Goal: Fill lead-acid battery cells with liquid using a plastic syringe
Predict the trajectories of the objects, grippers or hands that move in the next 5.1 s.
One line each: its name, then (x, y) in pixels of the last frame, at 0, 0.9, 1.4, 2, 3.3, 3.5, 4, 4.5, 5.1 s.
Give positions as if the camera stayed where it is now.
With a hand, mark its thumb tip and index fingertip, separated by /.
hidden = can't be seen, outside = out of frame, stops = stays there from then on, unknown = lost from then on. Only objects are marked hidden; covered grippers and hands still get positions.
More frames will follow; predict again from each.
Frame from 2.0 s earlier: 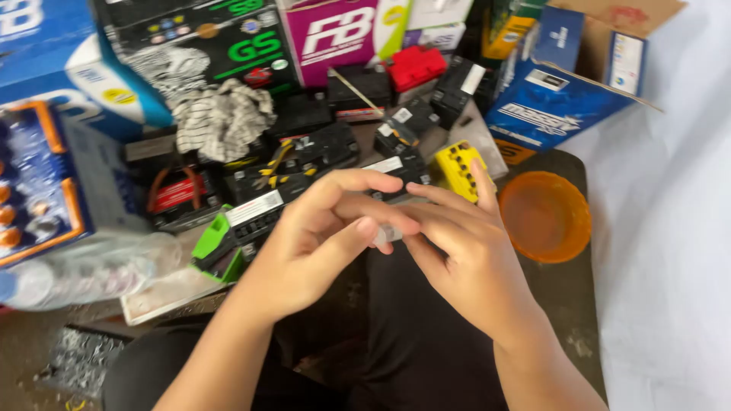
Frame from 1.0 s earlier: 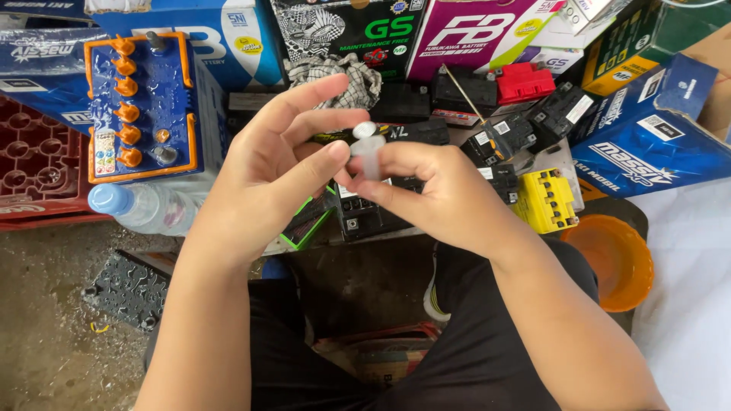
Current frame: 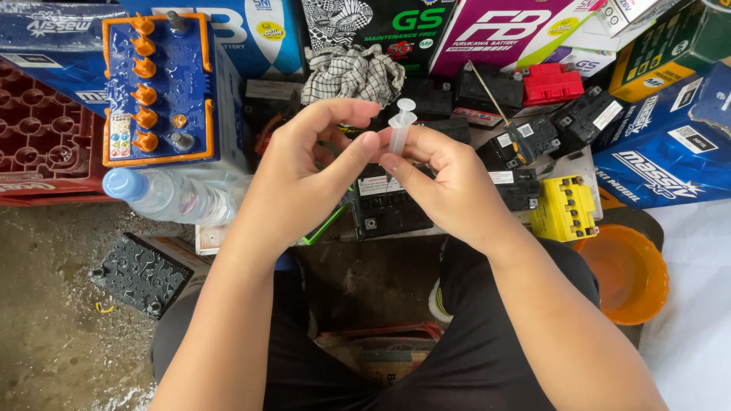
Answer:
clear plastic syringe: (400, 131) (395, 143) (390, 150) (387, 153) (390, 151) (390, 152) (392, 147) stops
left hand: (372, 145)/(375, 113) (400, 162)/(410, 156) (369, 128)/(403, 138) (376, 129)/(406, 128) (380, 123)/(413, 115) (381, 125)/(415, 115) (383, 127)/(411, 117) (379, 134)/(404, 128) (384, 135)/(407, 133)
right hand: (385, 164)/(372, 142) (400, 133)/(386, 115) (388, 121)/(369, 112) (388, 129)/(371, 126) (389, 112)/(374, 110) (387, 109)/(373, 110) (389, 106)/(377, 106) (394, 98)/(382, 92) (392, 95)/(383, 90)

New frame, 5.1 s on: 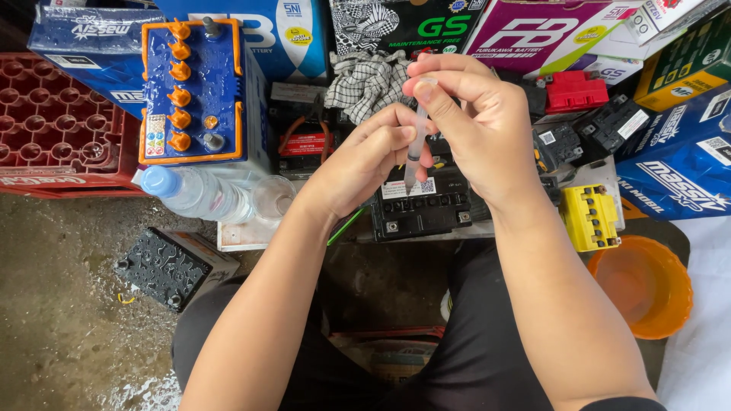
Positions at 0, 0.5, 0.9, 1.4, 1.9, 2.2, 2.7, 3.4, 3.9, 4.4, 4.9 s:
clear plastic syringe: (417, 139) (424, 136) (429, 137) (431, 137) (450, 131) (463, 157) (455, 184) (441, 182) (429, 141) (421, 139) (418, 138)
left hand: (407, 132)/(430, 131) (413, 141)/(425, 143) (416, 146)/(436, 143) (415, 153)/(446, 141) (436, 165)/(459, 142) (439, 195)/(466, 186) (445, 203)/(468, 205) (438, 195)/(459, 191) (429, 160)/(447, 146) (421, 153)/(440, 144) (417, 156)/(435, 146)
right hand: (420, 92)/(410, 88) (429, 90)/(421, 83) (436, 91)/(426, 87) (439, 96)/(430, 73) (454, 113)/(498, 39) (466, 130)/(504, 58) (469, 156)/(476, 133) (451, 174)/(446, 163) (438, 138)/(428, 120) (429, 138)/(419, 118) (421, 141)/(409, 110)

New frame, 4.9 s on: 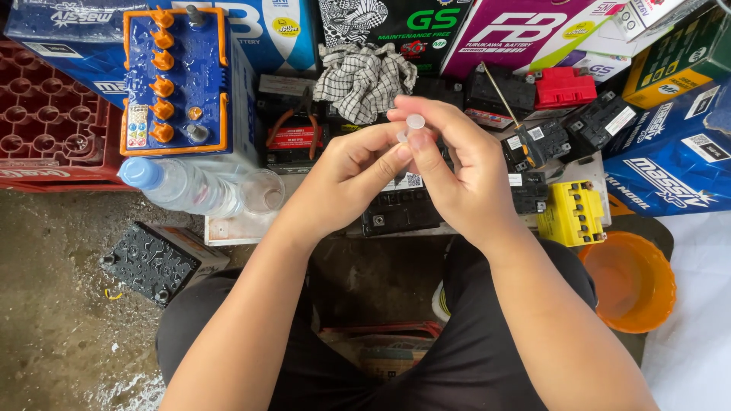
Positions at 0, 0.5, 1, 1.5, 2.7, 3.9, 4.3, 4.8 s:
clear plastic syringe: (409, 135) (409, 145) (408, 147) (409, 149) (407, 146) (410, 141) (409, 148) (410, 150)
left hand: (408, 153)/(427, 142) (407, 176)/(418, 162) (407, 179)/(407, 173) (408, 180)/(403, 182) (410, 175)/(412, 168) (412, 174)/(420, 144) (399, 141)/(422, 140) (400, 142)/(420, 152)
right hand: (412, 138)/(400, 105) (404, 149)/(394, 131) (400, 151)/(393, 134) (401, 154)/(392, 138) (403, 132)/(395, 126) (409, 111)/(400, 108) stops

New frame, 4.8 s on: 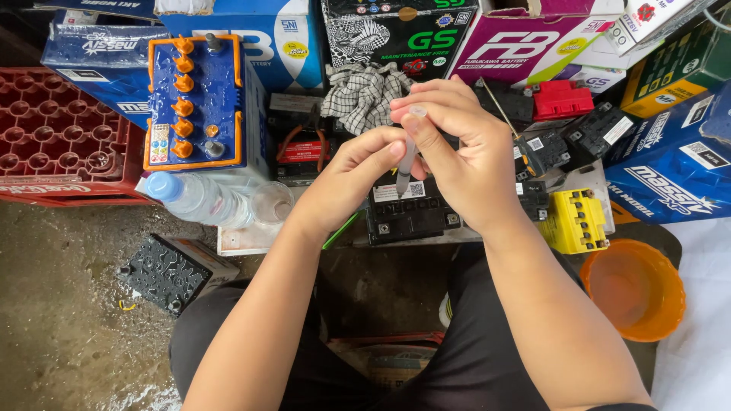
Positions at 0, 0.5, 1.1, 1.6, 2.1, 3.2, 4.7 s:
clear plastic syringe: (409, 154) (413, 151) (413, 147) (416, 153) (416, 141) (213, 224) (239, 218)
left hand: (400, 147)/(418, 157) (403, 152)/(429, 149) (402, 154)/(427, 152) (404, 164)/(423, 152) (404, 152)/(429, 136) (214, 260)/(234, 202) (241, 226)/(231, 188)
right hand: (406, 121)/(395, 117) (411, 109)/(402, 108) (411, 104)/(402, 104) (416, 124)/(404, 109) (479, 125)/(456, 89) (350, 205)/(335, 169) (338, 182)/(326, 147)

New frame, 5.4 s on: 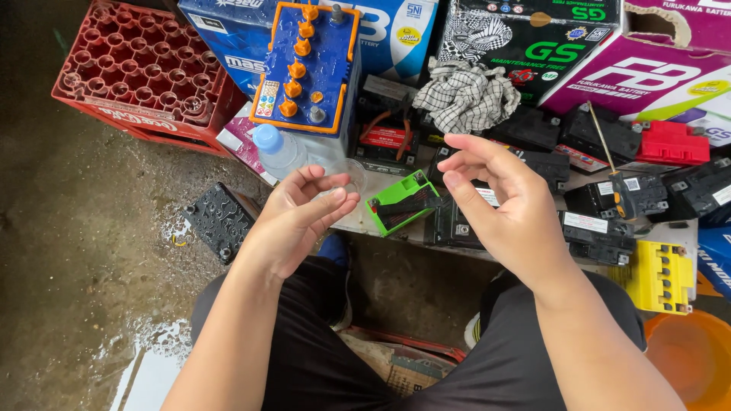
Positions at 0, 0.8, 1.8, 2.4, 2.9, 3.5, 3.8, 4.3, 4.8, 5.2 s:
clear plastic syringe: (324, 198) (362, 180) (529, 161) (526, 158) (523, 166) (516, 182) (514, 177) (526, 186) (539, 190) (538, 193)
left hand: (334, 197)/(322, 174) (361, 181)/(350, 161) (536, 159)/(562, 123) (528, 160)/(549, 122) (518, 167)/(555, 129) (519, 195)/(543, 161) (515, 187)/(539, 163) (518, 200)/(544, 159) (521, 209)/(534, 196) (521, 212)/(536, 199)
right hand: (450, 182)/(448, 143) (485, 192)/(485, 150) (518, 209)/(517, 179) (514, 207)/(517, 179) (512, 207)/(510, 177) (511, 218)/(504, 197) (510, 215)/(510, 191) (552, 188)/(556, 145) (528, 196)/(528, 164) (523, 201)/(525, 168)

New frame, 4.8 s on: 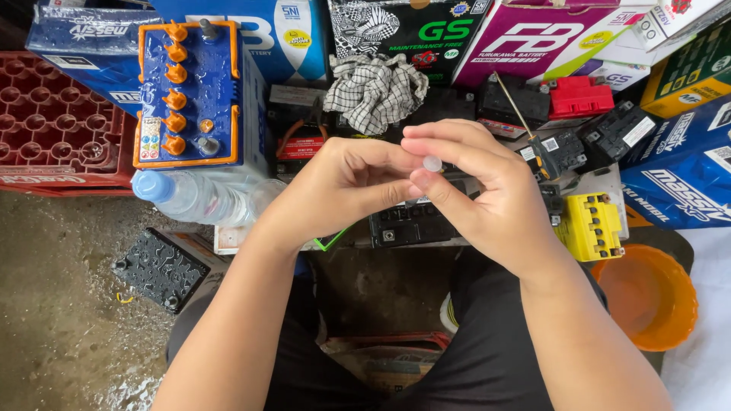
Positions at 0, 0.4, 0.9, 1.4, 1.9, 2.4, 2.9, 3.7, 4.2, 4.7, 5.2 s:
clear plastic syringe: (426, 171) (425, 174) (424, 172) (422, 185) (421, 176) (420, 164) (418, 161) (418, 167) (418, 167) (414, 163) (416, 159)
left hand: (415, 193)/(425, 178) (416, 196)/(426, 180) (410, 194)/(422, 174) (411, 204)/(422, 187) (409, 197)/(421, 177) (414, 182)/(431, 164) (415, 174)/(431, 159) (417, 174)/(432, 161) (416, 171)/(430, 161) (414, 170)/(426, 158) (418, 174)/(422, 167)
right hand: (417, 180)/(409, 148) (413, 185)/(407, 152) (413, 177)/(403, 145) (409, 196)/(396, 166) (408, 184)/(398, 156) (416, 156)/(406, 135) (418, 145)/(406, 124) (423, 145)/(404, 135) (424, 138)/(406, 133) (416, 141)/(401, 131) (417, 140)/(401, 132)

